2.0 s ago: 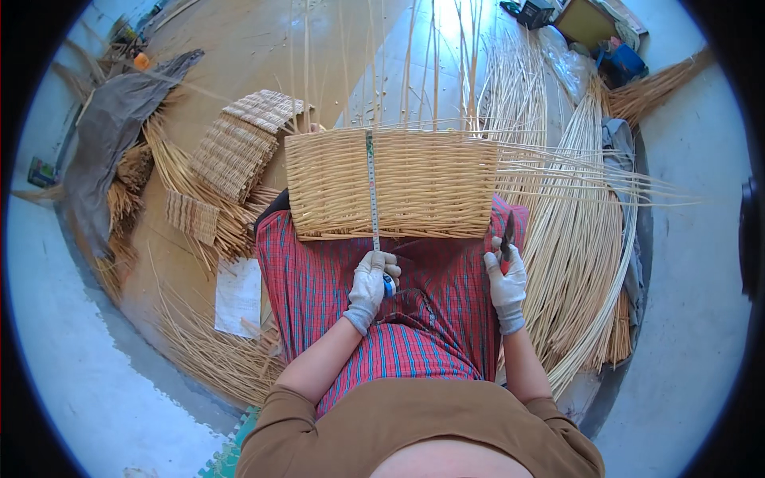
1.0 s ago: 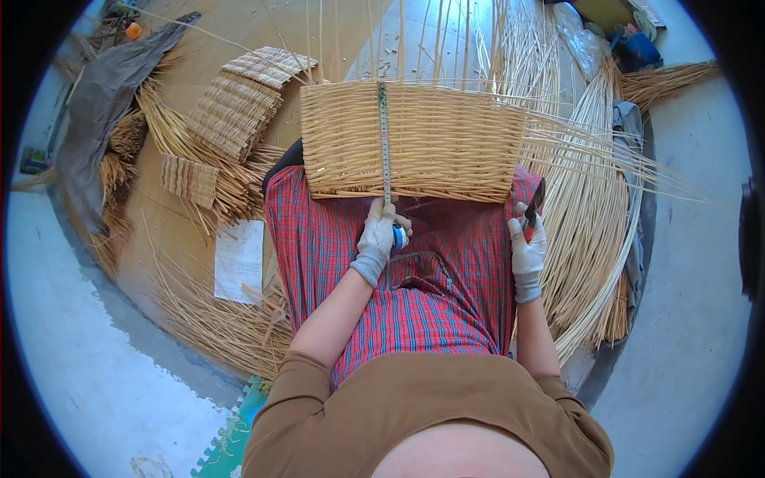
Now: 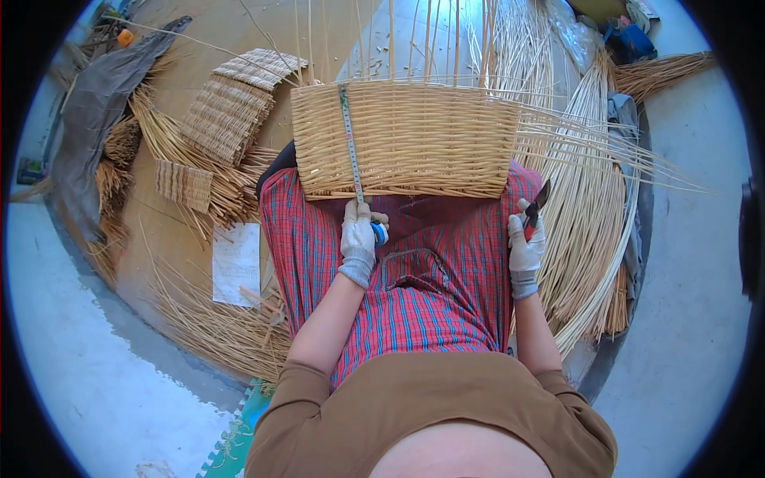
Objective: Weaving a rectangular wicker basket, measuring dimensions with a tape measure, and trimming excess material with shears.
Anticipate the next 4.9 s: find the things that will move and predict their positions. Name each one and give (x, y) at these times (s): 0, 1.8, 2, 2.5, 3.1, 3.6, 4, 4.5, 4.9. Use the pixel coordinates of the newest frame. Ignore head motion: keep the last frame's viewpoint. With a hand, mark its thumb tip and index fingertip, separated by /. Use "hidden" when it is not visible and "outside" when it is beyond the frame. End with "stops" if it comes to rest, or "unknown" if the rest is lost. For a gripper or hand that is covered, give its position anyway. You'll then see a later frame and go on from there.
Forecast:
red-handled pruning shears: (533, 213) (347, 99) (336, 82) (367, 70) (398, 73) (403, 62) (361, 80) (393, 70) (399, 72)
left hand: (363, 202)/(369, 199) (319, 121)/(308, 103) (315, 119)/(289, 102) (323, 123)/(313, 103) (321, 117)/(314, 97) (318, 110)/(313, 97) (318, 106)/(313, 101) (350, 102)/(345, 100) (348, 99)/(342, 99)
right hand: (513, 219)/(522, 204) (366, 112)/(351, 83) (360, 69)/(340, 58) (398, 69)/(366, 58) (424, 59)/(406, 56) (428, 58)/(416, 52) (395, 73)/(379, 65) (414, 49)/(398, 49) (422, 50)/(408, 49)

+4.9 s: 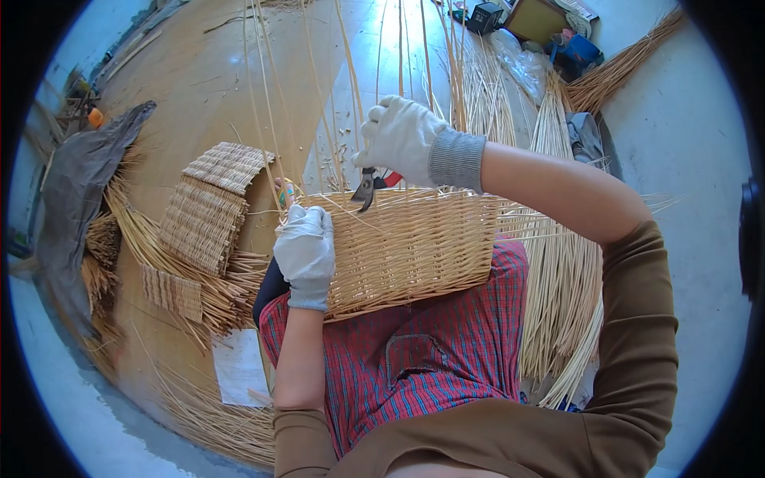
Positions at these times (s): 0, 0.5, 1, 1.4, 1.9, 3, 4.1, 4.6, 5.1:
blue tape measure: hidden hidden hidden hidden hidden (440, 361) (408, 335) (410, 334) (434, 335)
red-handled pruning shears: (372, 184) (398, 172) (429, 168) (428, 162) (450, 163) (451, 304) (544, 278) stops
left hand: (325, 217)/(319, 217) (359, 209)/(352, 205) (385, 206)/(376, 207) (384, 199)/(373, 202) (389, 215)/(389, 198) (467, 328)/(446, 293) (398, 310)/(388, 298) (402, 307)/(403, 296) (426, 302)/(436, 305)
right hand: (391, 155)/(377, 156) (418, 149)/(408, 145) (450, 151)/(436, 146) (447, 138)/(431, 138) (468, 174)/(463, 156) (449, 338)/(446, 339) (526, 286)/(513, 284) stops

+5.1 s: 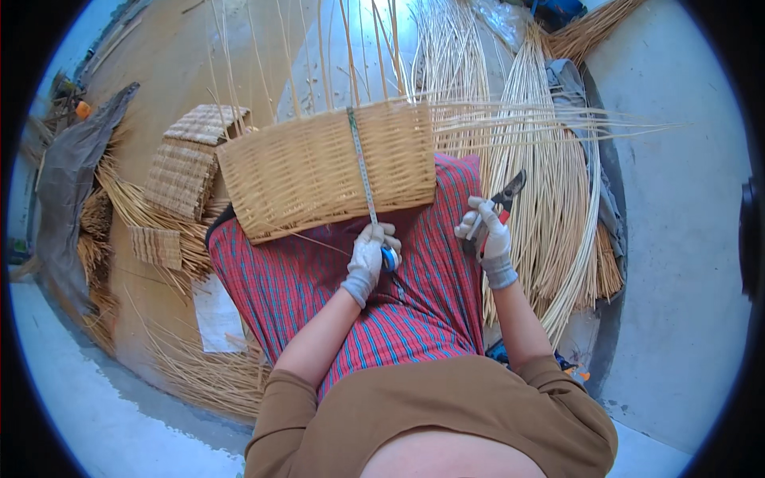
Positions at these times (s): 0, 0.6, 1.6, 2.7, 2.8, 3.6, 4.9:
blue tape measure: (388, 258) (386, 253) (390, 256) (399, 256) (399, 256) (348, 181) hidden
red-handled pruning shears: (506, 200) (505, 201) (502, 200) (503, 199) (502, 200) (442, 167) (405, 86)
left hand: (378, 223)/(390, 228) (379, 222)/(381, 215) (379, 227)/(386, 224) (389, 224)/(399, 229) (390, 223)/(399, 228) (363, 166)/(365, 173) (369, 116)/(359, 117)
right hand: (487, 205)/(474, 200) (490, 203)/(472, 201) (482, 206)/(470, 203) (483, 207)/(470, 204) (483, 206)/(470, 204) (446, 185)/(457, 159) (416, 63)/(411, 61)

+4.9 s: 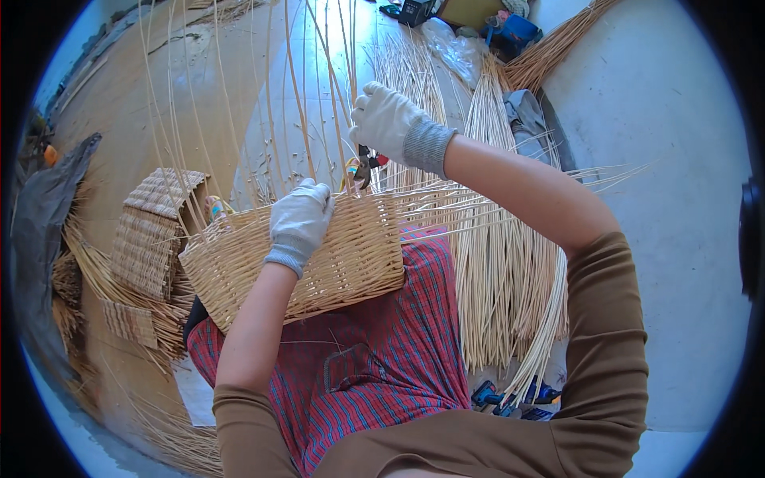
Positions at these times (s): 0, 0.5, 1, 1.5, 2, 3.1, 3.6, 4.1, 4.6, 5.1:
blue tape measure: hidden hidden hidden hidden (348, 232) (358, 249) (398, 318) (392, 352) (392, 294) (398, 308)
red-handled pruning shears: (367, 164) (380, 167) (414, 165) (419, 171) (393, 166) (468, 245) (472, 274) (475, 302) (477, 326) (477, 326)
white marker pen with black cap: hidden hidden hidden hidden (442, 212) hidden (488, 311) stops
left hand: (331, 199)/(320, 200) (337, 202)/(328, 199) (360, 195)/(351, 195) (359, 194)/(351, 192) (357, 193)/(358, 193) (357, 206)/(363, 184) (412, 276)/(398, 248) (400, 320)/(392, 298) (377, 249)/(396, 261) (390, 282)/(390, 275)
right hand: (377, 136)/(372, 133) (401, 140)/(401, 137) (433, 145)/(429, 136) (443, 162)/(444, 151) (399, 198)/(405, 195) (449, 251)/(463, 220) (458, 277)/(461, 265) (412, 275)/(409, 269) (386, 206)/(369, 162) (376, 189)/(361, 163)

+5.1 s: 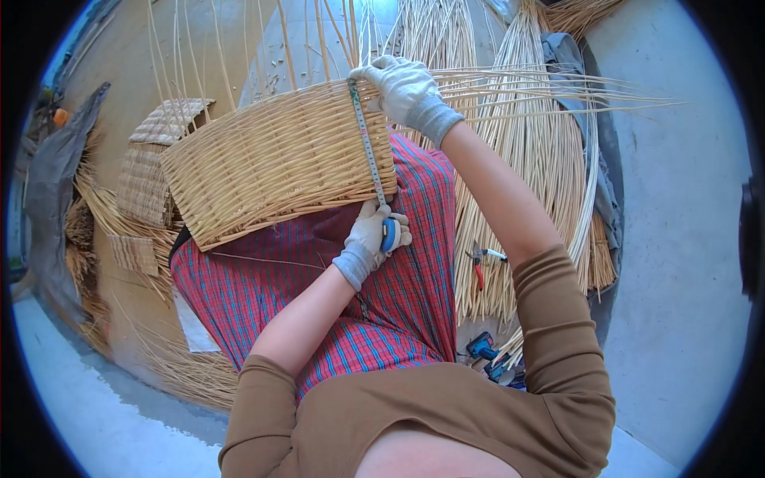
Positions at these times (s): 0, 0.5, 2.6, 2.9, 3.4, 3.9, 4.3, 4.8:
rectangular wicker basket: (281, 161) (273, 171) (287, 173) (279, 179) stops
blue tape measure: (390, 234) (387, 246) (415, 110) (340, 268) (289, 303) (298, 297) (298, 286) (290, 291)
left hand: (384, 205)/(387, 197) (375, 209)/(389, 212) (189, 208)/(192, 201) (195, 233)/(186, 218) (270, 249)/(289, 255) (282, 240)/(304, 245) (280, 250)/(297, 247) (279, 251)/(293, 250)
right hand: (373, 100)/(356, 72) (377, 124)/(373, 85) (393, 110)/(401, 117) (306, 243)/(309, 255) (267, 180)/(262, 174) (228, 113)/(235, 108) (224, 119)/(230, 115) (220, 120)/(226, 113)

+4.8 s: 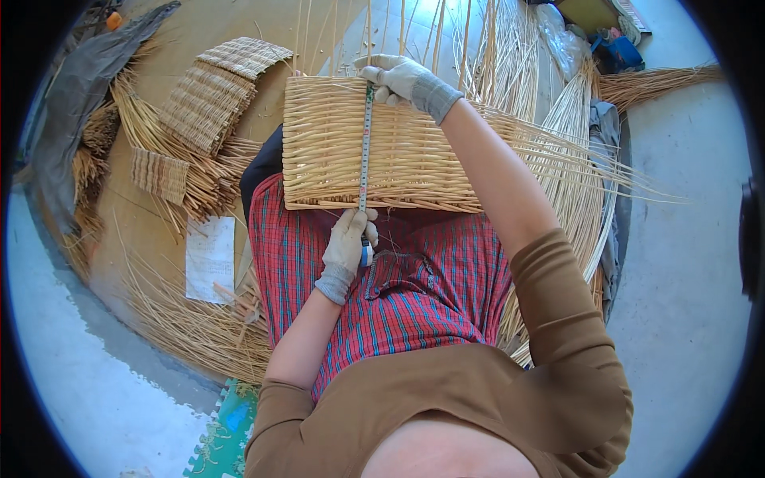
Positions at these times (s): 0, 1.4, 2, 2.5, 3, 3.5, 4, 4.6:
blue tape measure: (366, 253) (394, 250) (394, 250) (409, 251) (418, 250) (422, 248) (441, 250) (438, 249)
left hand: (362, 212)/(373, 216) (389, 212)/(402, 215) (389, 213)/(400, 216) (404, 212)/(414, 216) (414, 212)/(424, 216) (415, 213)/(423, 216) (438, 212)/(446, 217) (436, 214)/(445, 219)
right hand: (360, 70)/(358, 66) (391, 72)/(402, 72) (393, 74)/(399, 68) (401, 77)/(405, 71) (420, 85)/(428, 77) (416, 83)/(422, 76) (444, 88)/(455, 87) (441, 91)/(447, 83)

